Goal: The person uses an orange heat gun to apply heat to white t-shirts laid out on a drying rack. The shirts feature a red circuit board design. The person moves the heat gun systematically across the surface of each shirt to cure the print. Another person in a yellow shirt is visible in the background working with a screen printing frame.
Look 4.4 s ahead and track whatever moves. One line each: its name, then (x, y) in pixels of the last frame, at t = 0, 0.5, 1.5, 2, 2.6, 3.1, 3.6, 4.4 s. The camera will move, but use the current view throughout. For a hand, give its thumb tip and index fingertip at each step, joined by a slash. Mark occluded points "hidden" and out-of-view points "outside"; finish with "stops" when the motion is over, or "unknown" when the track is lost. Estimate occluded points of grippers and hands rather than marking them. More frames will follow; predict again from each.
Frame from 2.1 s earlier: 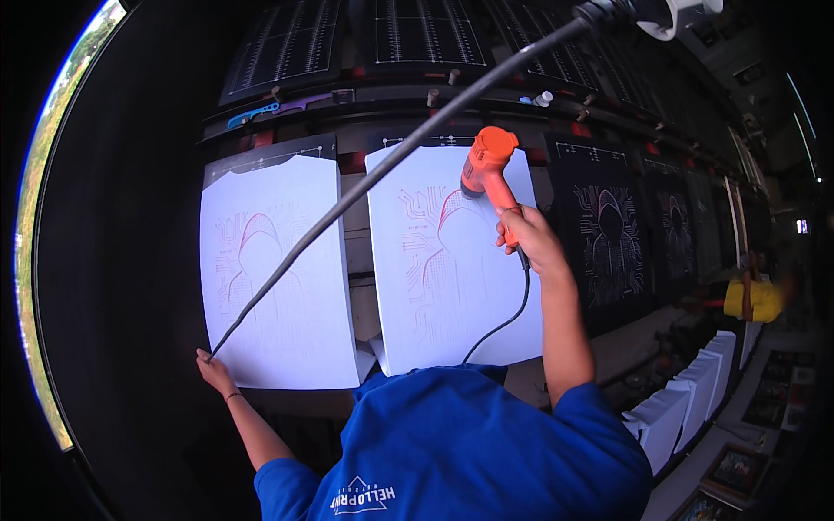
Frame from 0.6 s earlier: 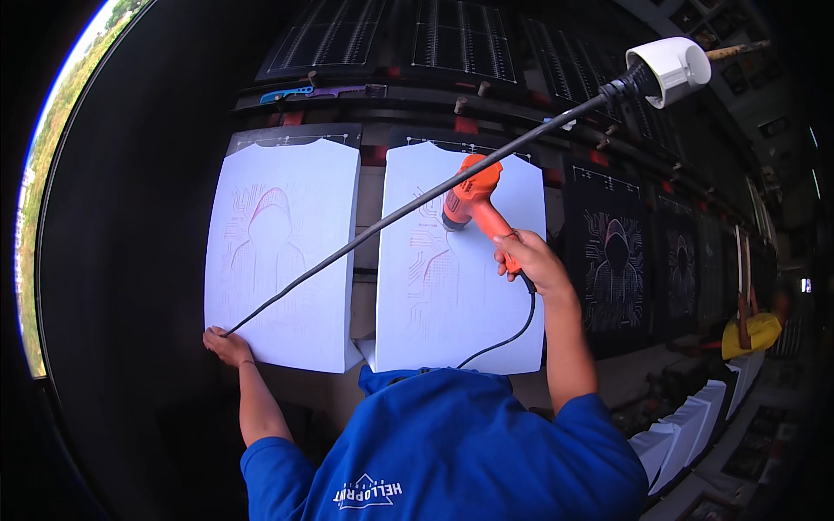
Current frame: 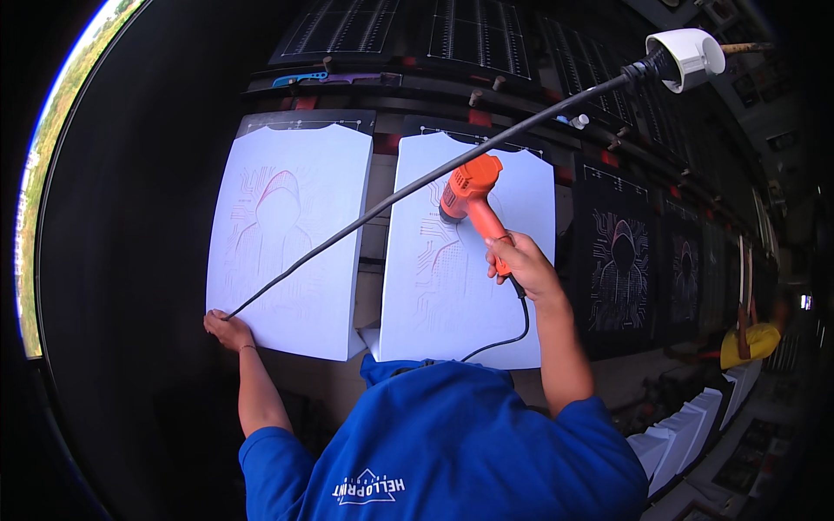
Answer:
orange heat gun: (473, 198) (445, 198) (467, 236) (440, 256) (485, 239) (475, 255) (442, 271) (443, 317)
black power cord with white socket: (417, 185) (437, 223) (422, 187) (436, 207) (435, 204) (424, 173) (415, 178) (405, 173)
right hand: (487, 241)/(486, 249) (461, 245)/(462, 253) (492, 277)/(490, 287) (465, 298)/(465, 304) (497, 286)/(493, 293) (487, 302)/(483, 308) (454, 322)/(452, 328) (465, 362)/(464, 365)

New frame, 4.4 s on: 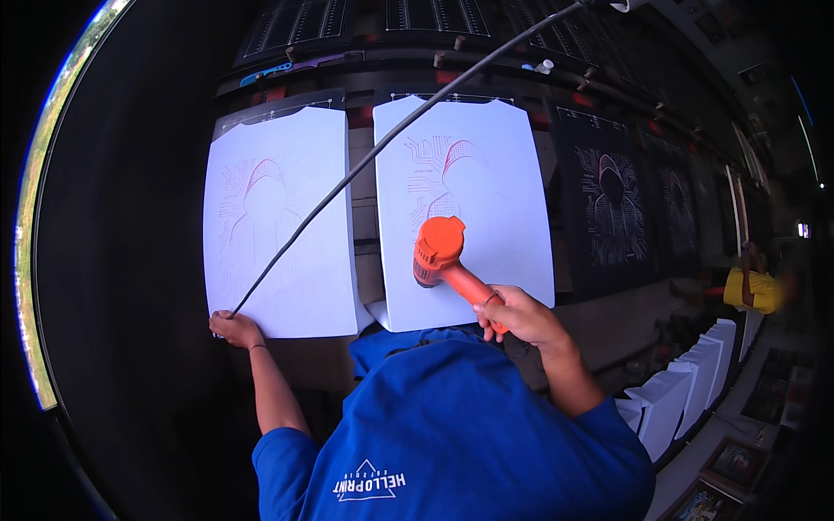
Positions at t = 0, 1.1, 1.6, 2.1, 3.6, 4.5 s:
orange heat gun: (446, 262) (474, 198) (481, 198) (489, 254) (628, 135) (619, 135)
black power cord with white socket: (383, 143) (378, 141) (383, 152) (351, 135) (452, 169) (497, 203)
left hand: (220, 314)/(217, 314) (220, 315)/(218, 315) (220, 314)/(219, 314) (218, 338)/(215, 336) (339, 309)/(338, 316) (360, 302)/(355, 313)
right hand: (477, 302)/(477, 309) (477, 256)/(473, 256) (483, 249)/(478, 252) (517, 305)/(503, 297) (643, 161)/(635, 169) (631, 160)/(626, 169)

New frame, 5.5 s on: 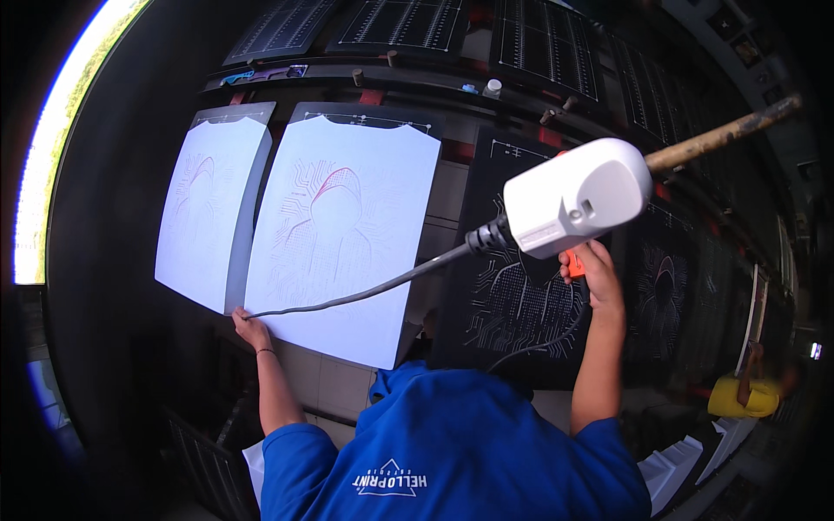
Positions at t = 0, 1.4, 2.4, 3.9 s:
orange heat gun: (573, 260) (555, 208) (589, 205) (554, 237)
black power cord with white socket: (371, 292) (329, 232) (326, 229) (354, 232)
right hand: (570, 237)/(563, 245) (569, 245)/(563, 255) (591, 240)/(583, 247) (569, 280)/(563, 288)

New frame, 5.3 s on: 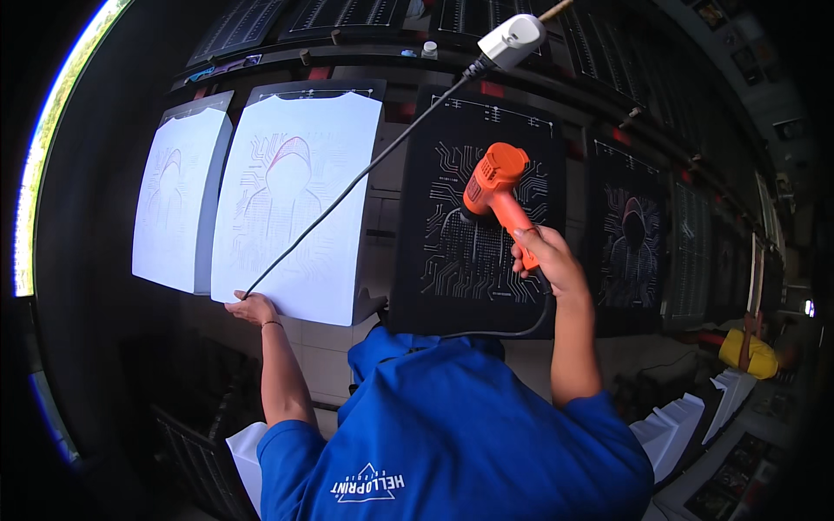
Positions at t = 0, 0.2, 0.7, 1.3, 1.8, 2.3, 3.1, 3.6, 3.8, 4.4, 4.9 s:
orange heat gun: (498, 190) (464, 196) (452, 210) (459, 231) (454, 252) (487, 226) (474, 188) (598, 264) (644, 285) (687, 221) (649, 178)
black power cord with white socket: (352, 186) (339, 173) (361, 204) (341, 182) (362, 200) (355, 180) (350, 196) (400, 205) (532, 238) (615, 278) (578, 228)
left hand: (234, 293)/(227, 305) (234, 295)/(226, 307) (234, 292)/(228, 304) (234, 292)/(226, 304) (233, 292)/(226, 303) (233, 293)/(225, 304) (231, 286)/(226, 302) (269, 324)/(257, 324) (329, 343)/(323, 349) (372, 351)/(369, 353) (409, 343)/(402, 345)
right hand: (514, 230)/(509, 239) (492, 234)/(491, 244) (470, 256)/(473, 266) (490, 269)/(491, 280) (484, 296)/(482, 302) (503, 274)/(499, 279) (469, 247)/(466, 241) (592, 319)/(581, 303) (639, 330)/(627, 318) (695, 250)/(682, 256) (657, 205)/(651, 211)

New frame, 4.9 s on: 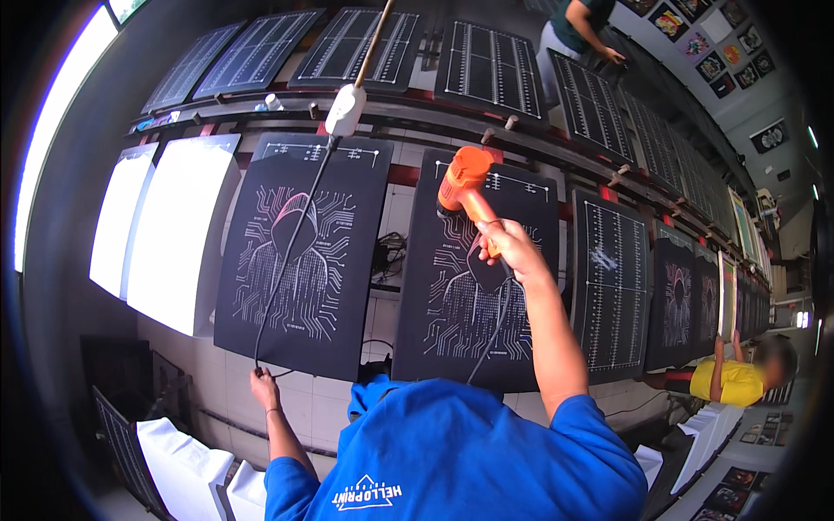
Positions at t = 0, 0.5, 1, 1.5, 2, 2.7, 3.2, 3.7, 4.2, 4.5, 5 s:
orange heat gun: (468, 190) (471, 192) (485, 193) (494, 198) (492, 193) (519, 208) (525, 208) (499, 235) (465, 230) (464, 246) (496, 257)
black power cord with white socket: (287, 254) (317, 257) (355, 250) (355, 250) (355, 250) (355, 250) (345, 246) (284, 304) (271, 296) (277, 308) (270, 296)
left hand: (264, 368)/(260, 369) (269, 368)/(248, 361) (306, 392)/(296, 384) (351, 460)/(355, 452) (363, 460)/(368, 436) (294, 368)/(291, 366) (289, 347)/(280, 330) (257, 362)/(243, 354) (255, 352)/(249, 357) stops
right hand: (481, 223)/(481, 234) (480, 227)/(482, 239) (489, 232)/(491, 242) (502, 234)/(501, 243) (504, 228)/(503, 240) (525, 241)/(522, 249) (524, 244)/(523, 253) (512, 274)/(511, 282) (479, 271)/(478, 278) (485, 282)/(486, 291) (515, 294)/(513, 302)

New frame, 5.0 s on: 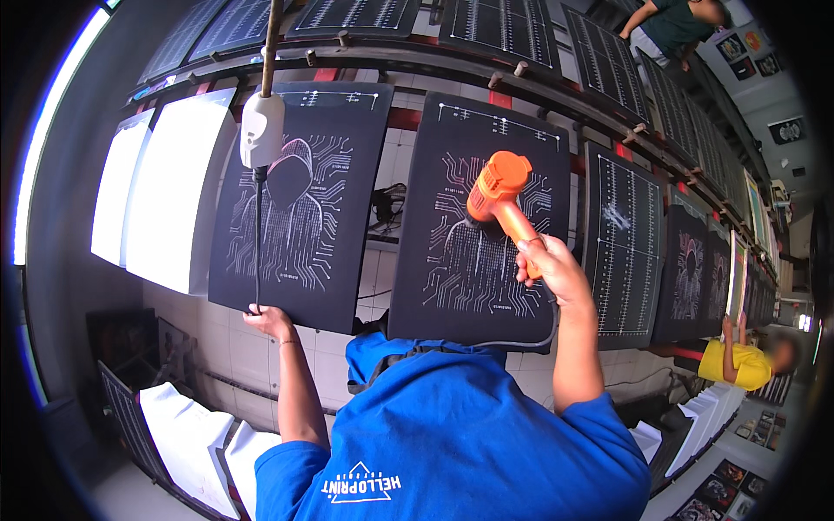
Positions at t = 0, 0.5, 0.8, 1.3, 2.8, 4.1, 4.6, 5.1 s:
orange heat gun: (502, 201) (476, 213) (461, 216) (455, 253) (491, 235) (507, 227) (485, 258) (465, 296)
left hand: (254, 304)/(245, 312) (251, 303)/(244, 310) (249, 302)/(244, 309) (250, 302)/(245, 309) (247, 302)/(244, 308) (251, 299)/(249, 305) (255, 298)/(256, 304) (254, 294)/(256, 298)
right hand: (522, 242)/(520, 251) (497, 253)/(497, 264) (479, 262)/(481, 271) (486, 292)/(489, 297) (508, 283)/(506, 288) (492, 283)/(491, 276) (480, 314)/(478, 308) (469, 353)/(469, 330)

